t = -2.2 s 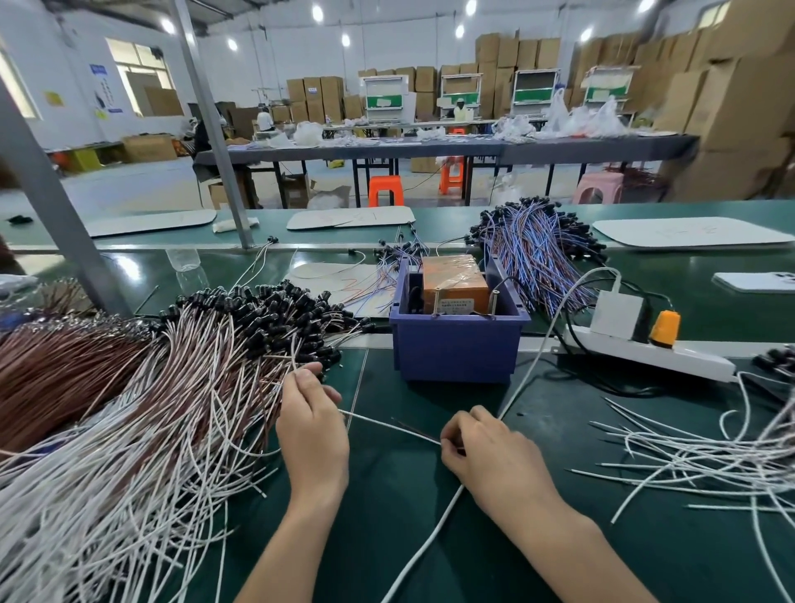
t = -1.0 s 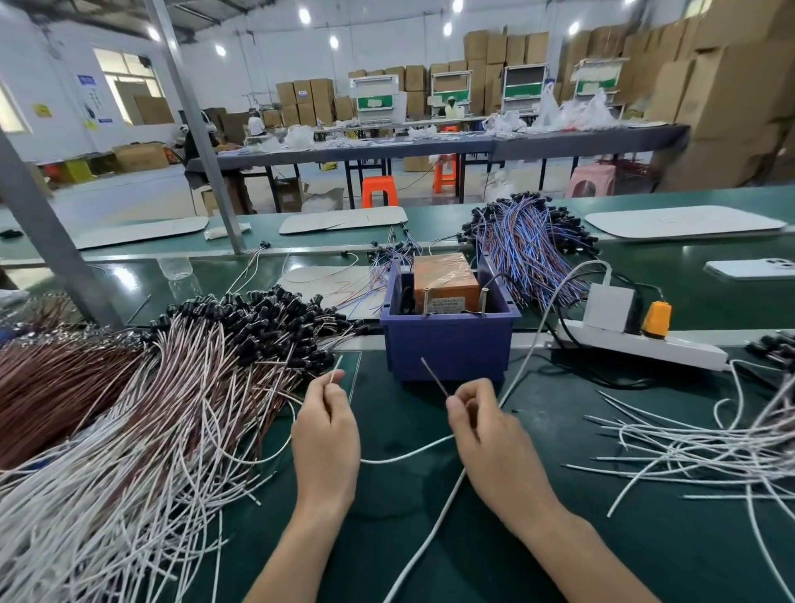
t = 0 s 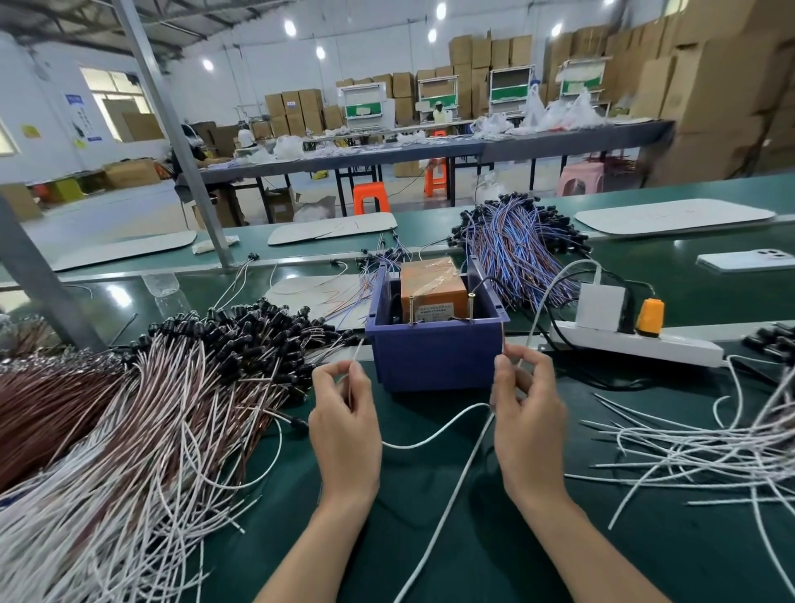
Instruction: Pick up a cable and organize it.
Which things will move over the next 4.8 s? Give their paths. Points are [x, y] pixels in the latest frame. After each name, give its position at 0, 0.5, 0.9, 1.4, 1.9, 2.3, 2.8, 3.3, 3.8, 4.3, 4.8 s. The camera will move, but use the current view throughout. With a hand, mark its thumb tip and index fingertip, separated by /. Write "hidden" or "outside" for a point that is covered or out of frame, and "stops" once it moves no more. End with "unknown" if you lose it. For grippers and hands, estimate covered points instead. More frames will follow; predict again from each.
white and brown cable with black socket: [441, 430] [442, 428] [445, 432] [446, 434] [447, 438] [448, 438] [448, 440] [446, 439] [436, 448] [383, 455] [438, 453]
left hand: [354, 365]/[360, 376] [388, 344]/[389, 350] [391, 343]/[390, 351] [394, 342]/[392, 352] [395, 347]/[392, 352] [394, 342]/[389, 348] [393, 343]/[389, 351] [381, 344]/[382, 353] [335, 375]/[332, 362] [505, 458]/[504, 427] [497, 449]/[495, 453]
right hand: [505, 359]/[503, 353] [493, 343]/[491, 348] [489, 345]/[489, 347] [485, 347]/[486, 349] [484, 347]/[485, 350] [481, 348]/[483, 357] [481, 348]/[479, 356] [486, 354]/[486, 359] [485, 375]/[481, 372] [526, 375]/[499, 404] [611, 363]/[597, 378]

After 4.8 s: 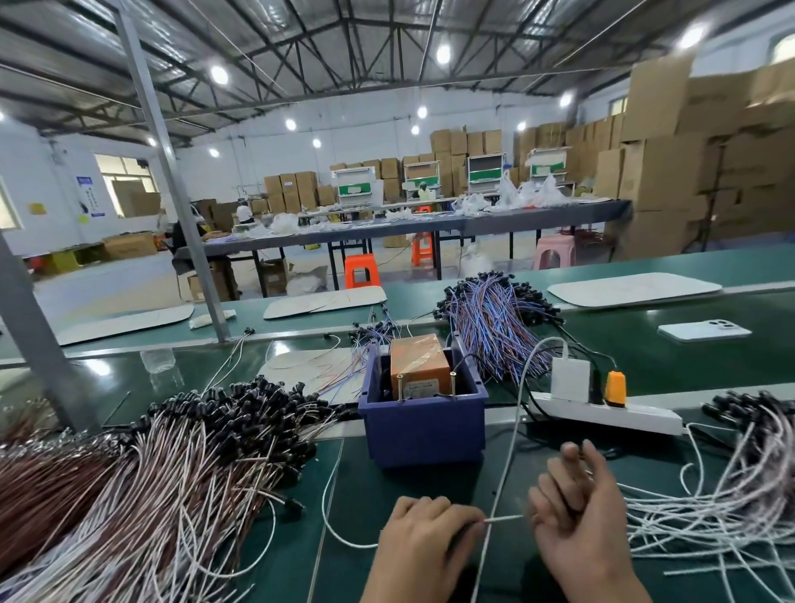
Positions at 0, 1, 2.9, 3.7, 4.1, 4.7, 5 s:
white and brown cable with black socket: [429, 532] [431, 481] [752, 492] hidden hidden hidden hidden
left hand: [483, 526]/[483, 531] [437, 494]/[442, 482] [779, 462]/[763, 448] [403, 466]/[413, 444] [323, 465]/[318, 444] [307, 460]/[313, 441] [294, 463]/[298, 440]
right hand: [580, 437]/[567, 453] [552, 457]/[538, 416] unknown

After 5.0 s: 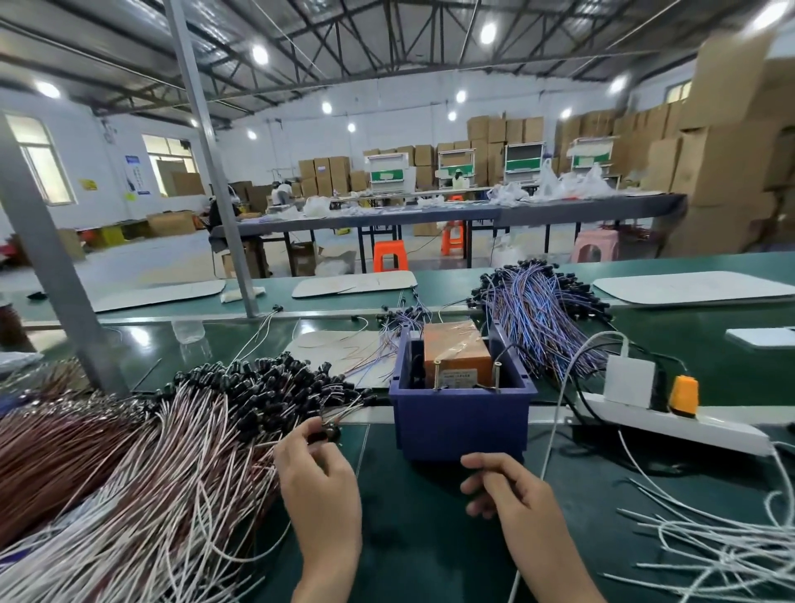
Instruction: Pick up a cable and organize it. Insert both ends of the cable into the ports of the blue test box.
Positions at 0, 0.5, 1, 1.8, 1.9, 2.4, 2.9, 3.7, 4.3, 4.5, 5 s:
white and brown cable with black socket: [304, 441] [277, 448] [316, 443] [402, 479] [386, 485] [417, 442] [459, 443] [497, 471] [474, 470] [470, 470] [475, 480]
left hand: [317, 445]/[322, 421] [307, 453]/[310, 427] [381, 448]/[409, 425] [449, 463]/[471, 453] [431, 458]/[453, 446] [429, 456]/[448, 435] [462, 466]/[480, 446] [435, 451]/[436, 423] [458, 452]/[493, 449] [466, 456]/[490, 459] [405, 430]/[425, 425]
right hand: [484, 475]/[458, 472] [485, 476]/[459, 476] [482, 463]/[458, 458] [557, 438]/[531, 424] [575, 442]/[557, 421] [541, 447]/[520, 426] [481, 464]/[447, 470] [483, 461]/[458, 455] [474, 468]/[450, 496] [471, 470]/[447, 492] [493, 461]/[479, 467]

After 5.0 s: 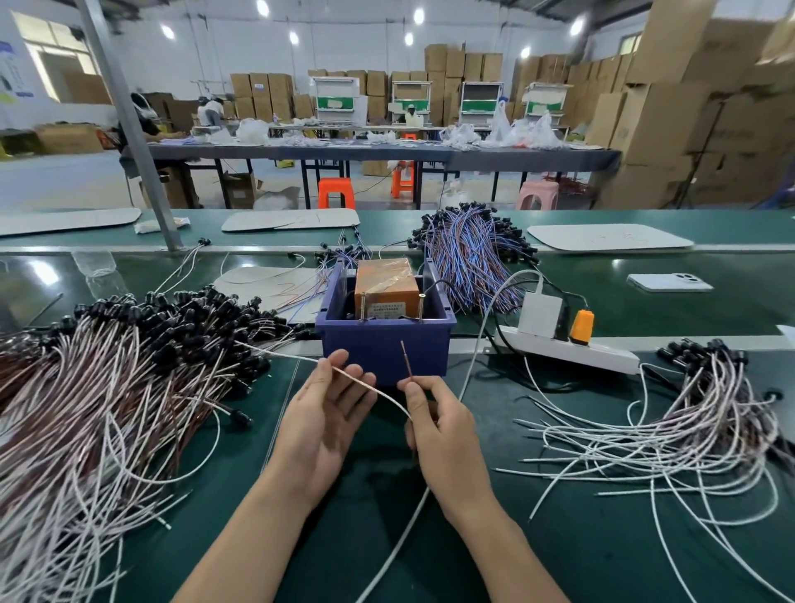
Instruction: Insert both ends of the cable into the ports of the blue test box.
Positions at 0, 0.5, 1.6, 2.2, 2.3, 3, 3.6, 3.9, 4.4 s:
white and brown cable with black socket: [393, 400] [370, 404] [382, 429] [393, 424] stops
left hand: [329, 358]/[349, 353] [257, 368]/[235, 345] [295, 343]/[311, 359] [350, 344]/[343, 377] [352, 345]/[343, 377] [344, 346]/[339, 377] stops
right hand: [409, 383]/[396, 389] [437, 373]/[424, 370] [437, 346]/[436, 348] stops

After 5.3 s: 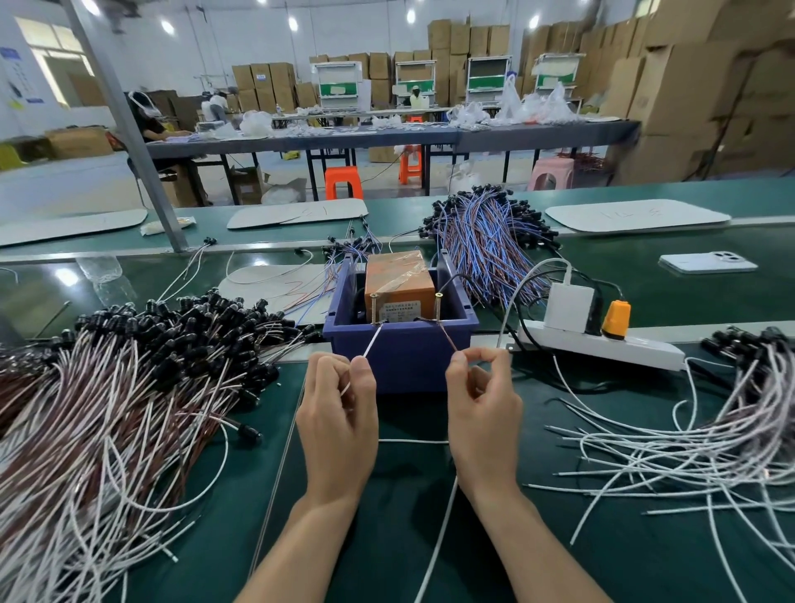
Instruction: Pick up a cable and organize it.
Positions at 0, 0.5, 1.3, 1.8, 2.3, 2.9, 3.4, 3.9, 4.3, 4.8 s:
white and brown cable with black socket: [415, 441] [416, 452] [470, 464] [478, 414] hidden hidden hidden hidden hidden hidden
left hand: [355, 358]/[352, 390] [312, 375]/[267, 341] [495, 465]/[490, 462] [492, 421]/[482, 410] unknown
right hand: [458, 356]/[461, 367] [477, 398]/[462, 381] [622, 387]/[605, 384] [599, 387]/[546, 356] unknown

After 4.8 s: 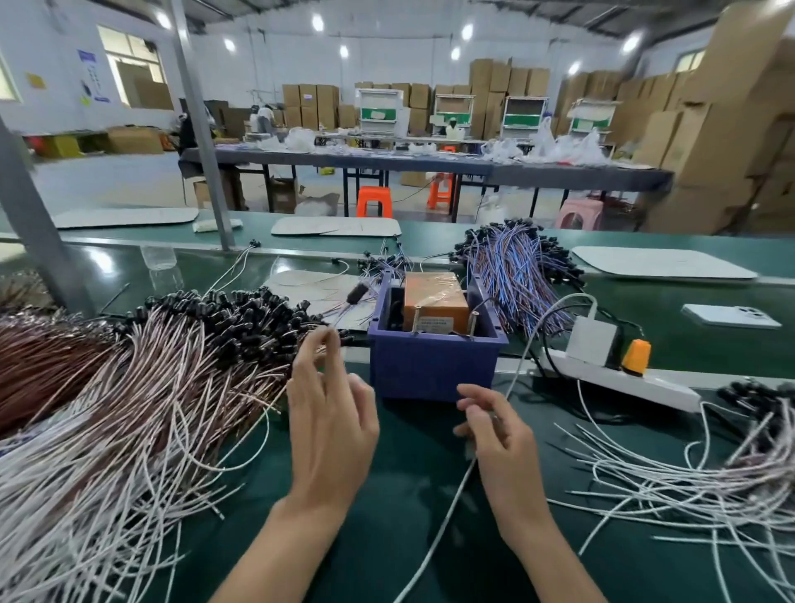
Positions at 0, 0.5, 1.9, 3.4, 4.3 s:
white and brown cable with black socket: [283, 392] [392, 448] [430, 474] [456, 479] [447, 465]
left hand: [347, 374]/[330, 332] [498, 480]/[519, 424] [338, 372]/[321, 338] [438, 415]/[440, 399] [360, 369]/[369, 362]
right hand: [471, 407]/[454, 389] [556, 374]/[515, 376] [479, 413]/[468, 405] [518, 400]/[499, 401] [517, 386]/[509, 374]

